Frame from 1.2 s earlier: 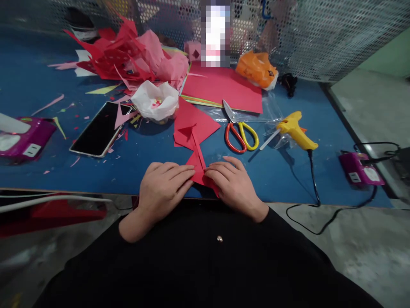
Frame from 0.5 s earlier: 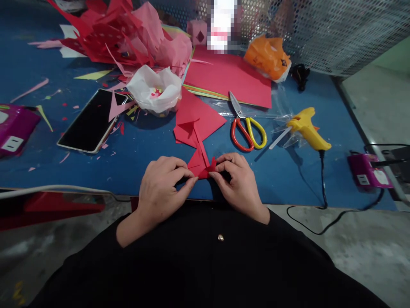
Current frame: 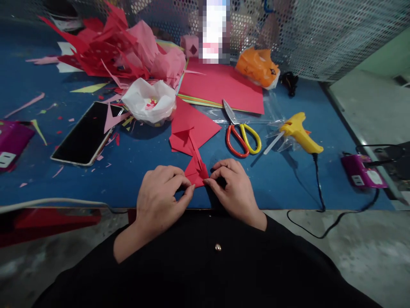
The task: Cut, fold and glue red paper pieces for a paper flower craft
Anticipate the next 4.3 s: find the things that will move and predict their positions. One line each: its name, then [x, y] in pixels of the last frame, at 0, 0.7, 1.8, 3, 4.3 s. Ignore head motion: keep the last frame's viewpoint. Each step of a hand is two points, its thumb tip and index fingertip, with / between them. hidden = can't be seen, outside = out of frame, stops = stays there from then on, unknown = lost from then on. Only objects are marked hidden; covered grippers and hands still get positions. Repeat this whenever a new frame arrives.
folded red paper piece: [196, 167] [197, 163] [197, 172] [246, 79] [205, 124]
left hand: [191, 183]/[189, 189] [199, 192]/[208, 175] [193, 207]/[204, 194] [162, 25]/[165, 25] [202, 89]/[196, 110]
right hand: [206, 177]/[211, 181] [209, 176]/[212, 180] [211, 187]/[201, 171] [270, 67]/[260, 81] [205, 92]/[214, 108]

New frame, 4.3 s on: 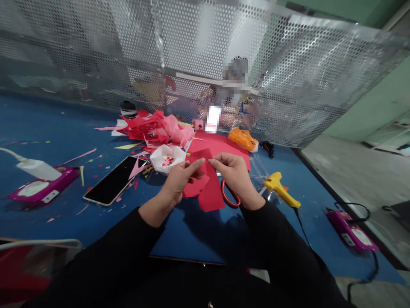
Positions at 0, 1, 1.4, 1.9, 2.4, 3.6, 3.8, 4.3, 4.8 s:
folded red paper piece: [208, 180] [201, 157] [209, 160] [213, 168] [199, 174] [184, 188] [180, 189] [173, 189] [176, 190]
yellow hot glue gun: [278, 187] [278, 187] [278, 187] [278, 187] [278, 187] [276, 184] [275, 184] [316, 188] [240, 180]
left hand: [207, 160]/[202, 169] [180, 145]/[179, 148] [189, 150]/[186, 144] [196, 159]/[194, 164] [203, 169]/[197, 154] [204, 171]/[201, 169] [202, 173]/[199, 171] [192, 169]/[193, 168] [189, 169]/[195, 171]
right hand: [208, 160]/[213, 169] [238, 149]/[235, 152] [229, 157]/[231, 163] [231, 160]/[228, 166] unknown

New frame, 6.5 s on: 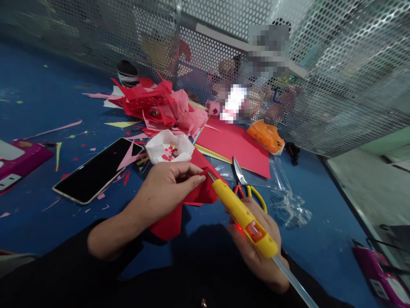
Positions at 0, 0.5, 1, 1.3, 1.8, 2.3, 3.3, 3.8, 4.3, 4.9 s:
folded red paper piece: [181, 204] [181, 205] [182, 204] [182, 204] [183, 205] [182, 203] [176, 201] [158, 208] [154, 215] [147, 212]
yellow hot glue gun: [244, 218] [243, 217] [243, 217] [243, 217] [243, 216] [246, 213] [298, 192] [295, 202] [284, 192] [284, 192]
left hand: [206, 177]/[207, 180] [205, 177]/[206, 179] [204, 177]/[206, 180] [205, 176]/[207, 178] [205, 177]/[206, 179] [203, 177]/[208, 174] [197, 173]/[198, 168] [180, 183]/[183, 180] [178, 188]/[185, 187] [171, 186]/[182, 181]
right hand: [233, 220]/[228, 216] [233, 219]/[229, 216] [233, 219]/[230, 218] [234, 218]/[231, 218] [233, 218]/[232, 218] [233, 217]/[231, 219] [290, 198]/[295, 195] [291, 210]/[294, 210] [271, 198]/[264, 175] [186, 165]/[190, 169]

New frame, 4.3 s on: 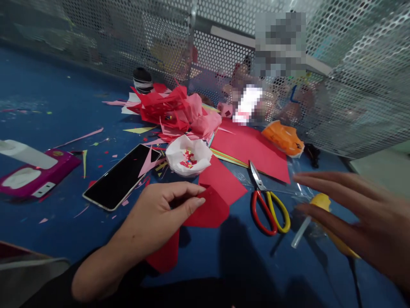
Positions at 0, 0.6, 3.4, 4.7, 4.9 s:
folded red paper piece: [183, 224] [176, 222] hidden [242, 243] [245, 244]
white paper bowl of cutouts: [188, 157] [196, 157] [228, 189] [235, 181] [235, 181]
right hand: [305, 209]/[294, 183] [206, 170]/[210, 175] [233, 182]/[232, 187] [280, 225]/[275, 227] [280, 224]/[278, 228]

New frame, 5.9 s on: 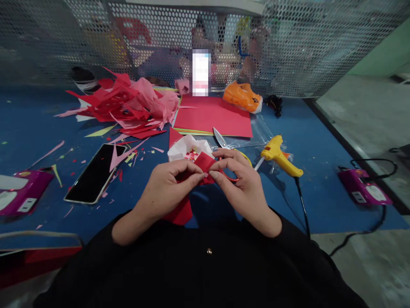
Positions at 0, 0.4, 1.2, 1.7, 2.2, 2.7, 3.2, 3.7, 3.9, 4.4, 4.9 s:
folded red paper piece: [189, 193] [190, 195] [187, 197] [185, 200] [186, 200] [185, 198] [180, 196] [179, 200] [176, 203] stops
left hand: [203, 174]/[204, 179] [204, 175]/[204, 180] [205, 171]/[208, 170] [202, 172]/[208, 175] [203, 174]/[209, 177] [202, 171]/[205, 171] [198, 169]/[200, 168] [197, 166]/[197, 176] [200, 170]/[196, 178] stops
right hand: [212, 172]/[210, 174] [212, 172]/[213, 178] [212, 167]/[212, 173] [209, 166]/[211, 170] [210, 166]/[212, 171] [218, 166]/[218, 162] [208, 174]/[213, 159] [207, 179]/[210, 163] [205, 180]/[208, 165] stops

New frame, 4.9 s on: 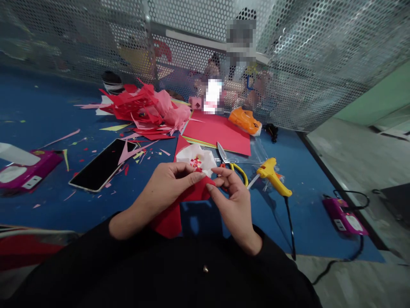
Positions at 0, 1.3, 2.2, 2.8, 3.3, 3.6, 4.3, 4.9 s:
yellow hot glue gun: [271, 175] [268, 171] [230, 216] [224, 214] stops
left hand: [206, 174]/[201, 182] [198, 179]/[195, 182] [195, 175]/[191, 182] [194, 177]/[191, 183] stops
right hand: [209, 183]/[212, 171] [273, 183]/[273, 175] [216, 218]/[216, 210] [211, 212]/[216, 213] [211, 210]/[217, 216] [212, 210]/[218, 217] stops

